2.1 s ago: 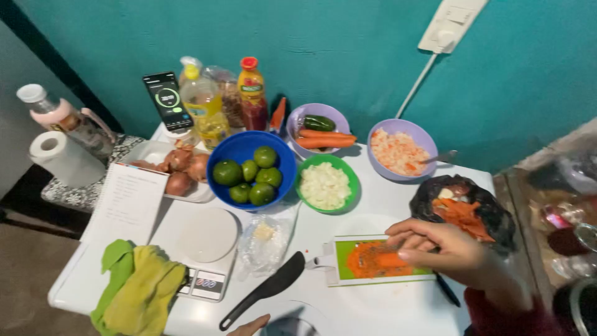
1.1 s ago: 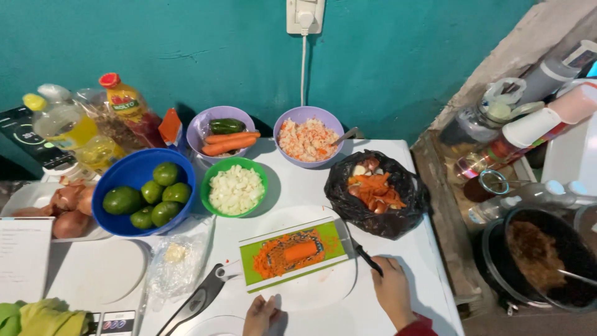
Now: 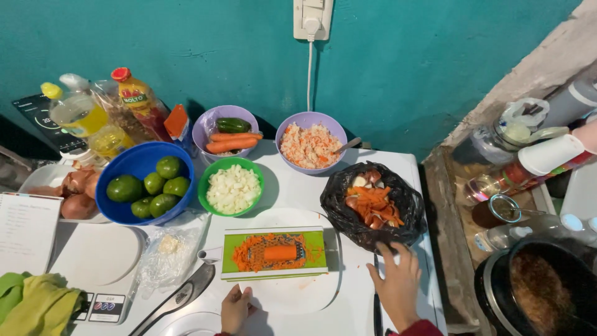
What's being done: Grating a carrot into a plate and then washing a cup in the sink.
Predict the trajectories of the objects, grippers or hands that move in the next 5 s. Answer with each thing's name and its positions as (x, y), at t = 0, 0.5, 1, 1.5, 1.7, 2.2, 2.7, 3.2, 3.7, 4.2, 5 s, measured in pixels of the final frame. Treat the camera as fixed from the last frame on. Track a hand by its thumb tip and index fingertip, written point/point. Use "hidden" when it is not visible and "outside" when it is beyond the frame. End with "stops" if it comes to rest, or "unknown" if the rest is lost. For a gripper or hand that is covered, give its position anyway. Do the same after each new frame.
peeled carrot piece: (280, 253) (280, 253) (280, 253) (280, 253) (280, 253) (280, 253) (284, 254) (267, 246) (262, 250) (291, 252) (288, 256)
black plastic bag of peels: (373, 205) (384, 198) stops
red lighter: (389, 334) (389, 334) (389, 334) (396, 318) (396, 288) (394, 283) (391, 277) (387, 269) stops
left hand: (248, 288)/(251, 285) (251, 288)/(252, 285) (253, 285)/(253, 284) (240, 291)/(242, 291) (233, 294)/(237, 295) (253, 281)/(222, 245) (257, 294)/(253, 223) (251, 281)/(252, 224) (250, 279)/(252, 228) (251, 284)/(253, 229) (250, 292)/(251, 233)
right hand: (368, 267)/(378, 248) (389, 234)/(382, 227) (390, 238)/(382, 228) (397, 326)/(404, 318) (396, 292)/(405, 290) (351, 272)/(359, 264) (284, 273)/(275, 240) (268, 258)/(260, 236) (270, 261)/(268, 257) (284, 267)/(289, 265) (283, 271)/(285, 268)

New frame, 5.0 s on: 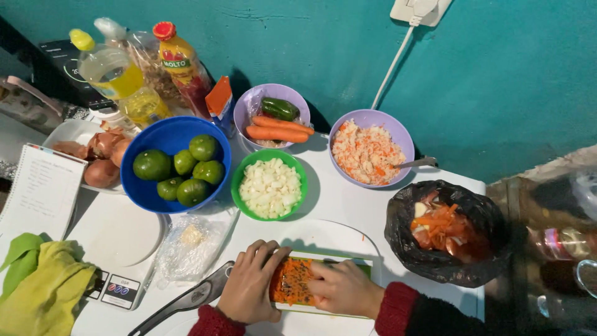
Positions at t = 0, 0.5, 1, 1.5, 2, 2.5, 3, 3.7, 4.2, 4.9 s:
peeled carrot piece: (322, 279) (305, 277) (289, 277) (329, 282) (299, 277) (308, 280) (318, 284) (288, 272) (321, 275) (309, 271)
right hand: (315, 296)/(317, 294) (307, 294)/(308, 291) (296, 298)/(300, 291) (320, 297)/(321, 290) (303, 297)/(303, 288) (289, 297)/(293, 288) (308, 298)/(311, 292) (300, 286)/(300, 275) (318, 284)/(321, 280) (307, 282)/(310, 272)

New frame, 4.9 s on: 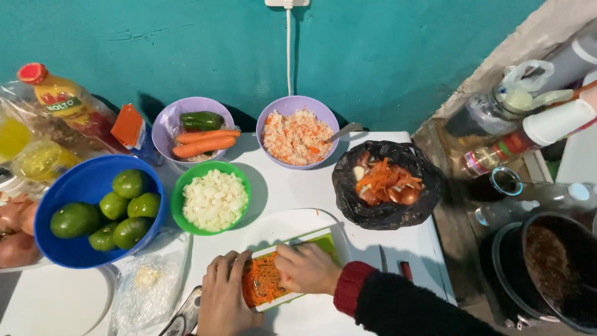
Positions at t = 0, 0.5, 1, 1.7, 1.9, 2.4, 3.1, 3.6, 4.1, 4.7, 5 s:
peeled carrot piece: (285, 264) (286, 261) (287, 259) (296, 258) (247, 284) (292, 263) (293, 263) (296, 262) (265, 278) (280, 273) (256, 285)
left hand: (259, 312)/(248, 246) (257, 306)/(246, 241) (257, 311)/(246, 246) (257, 312)/(244, 251) (258, 310)/(245, 250) (258, 314)/(245, 250) (257, 313)/(244, 252) (259, 314)/(244, 248) (253, 306)/(237, 250) stops
right hand: (281, 276)/(280, 266) (264, 273)/(266, 265) (277, 267)/(280, 259) (282, 260)/(287, 252) (254, 280)/(258, 267) (284, 263)/(288, 252) (287, 262)/(291, 251) (287, 262)/(296, 253) (267, 268)/(274, 257) (280, 264)/(279, 256) (265, 274)/(265, 269)

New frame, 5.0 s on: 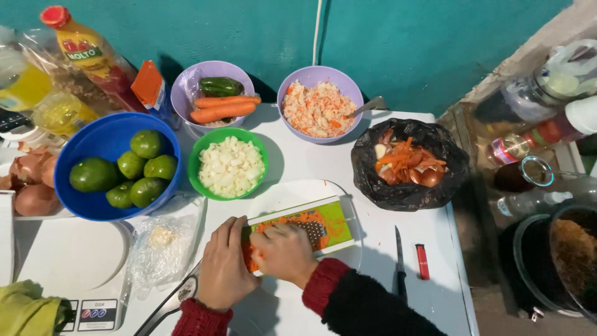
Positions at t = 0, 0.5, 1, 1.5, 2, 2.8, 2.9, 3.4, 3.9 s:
peeled carrot piece: (258, 252) (279, 245) (287, 239) (307, 227) (282, 241) (314, 227) (291, 241) (263, 254) (268, 244)
right hand: (268, 243)/(269, 238) (278, 238)/(279, 232) (287, 231)/(289, 228) (301, 219)/(304, 219) (279, 230)/(286, 228) (306, 222)/(311, 218) (287, 229)/(294, 226) (271, 242)/(275, 234) (270, 235)/(273, 227)

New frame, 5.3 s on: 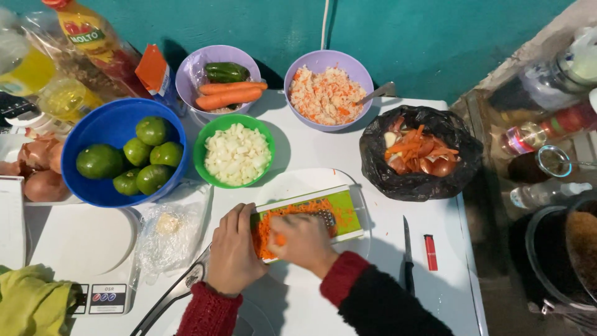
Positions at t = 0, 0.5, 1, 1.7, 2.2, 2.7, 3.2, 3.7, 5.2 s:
peeled carrot piece: (279, 240) (276, 233) (279, 244) (327, 226) (329, 227) (320, 227) (324, 224) (318, 220) (286, 230)
right hand: (281, 226)/(287, 224) (278, 222)/(283, 217) (283, 231)/(287, 229) (314, 221)/(317, 219) (316, 220)/(318, 215) (310, 220)/(313, 216) (316, 217)/(321, 216) (311, 214)/(319, 212) (289, 219)/(301, 217)

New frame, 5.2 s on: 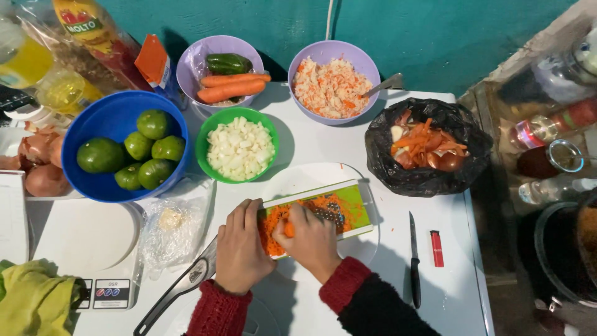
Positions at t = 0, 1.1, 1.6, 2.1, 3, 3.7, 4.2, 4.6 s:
peeled carrot piece: (288, 229) (309, 224) (297, 231) (300, 229) (277, 228) (292, 221) (291, 213) (257, 229)
green and white flat grater: (313, 217) (310, 223) (310, 220) (309, 219) (304, 219) (303, 218) (299, 217) (299, 215)
left hand: (269, 256)/(257, 199) (268, 259)/(255, 201) (268, 252)/(254, 200) (269, 252)/(253, 200) (263, 254)/(249, 201) (264, 254)/(249, 198) (262, 252)/(247, 195) (258, 248)/(246, 199)
right hand: (291, 218)/(303, 216) (305, 214)/(314, 208) (294, 218)/(306, 217) (295, 220)/(305, 214) (281, 219)/(289, 210) (288, 216)/(296, 208) (287, 209)/(293, 202) (264, 217)/(273, 210)

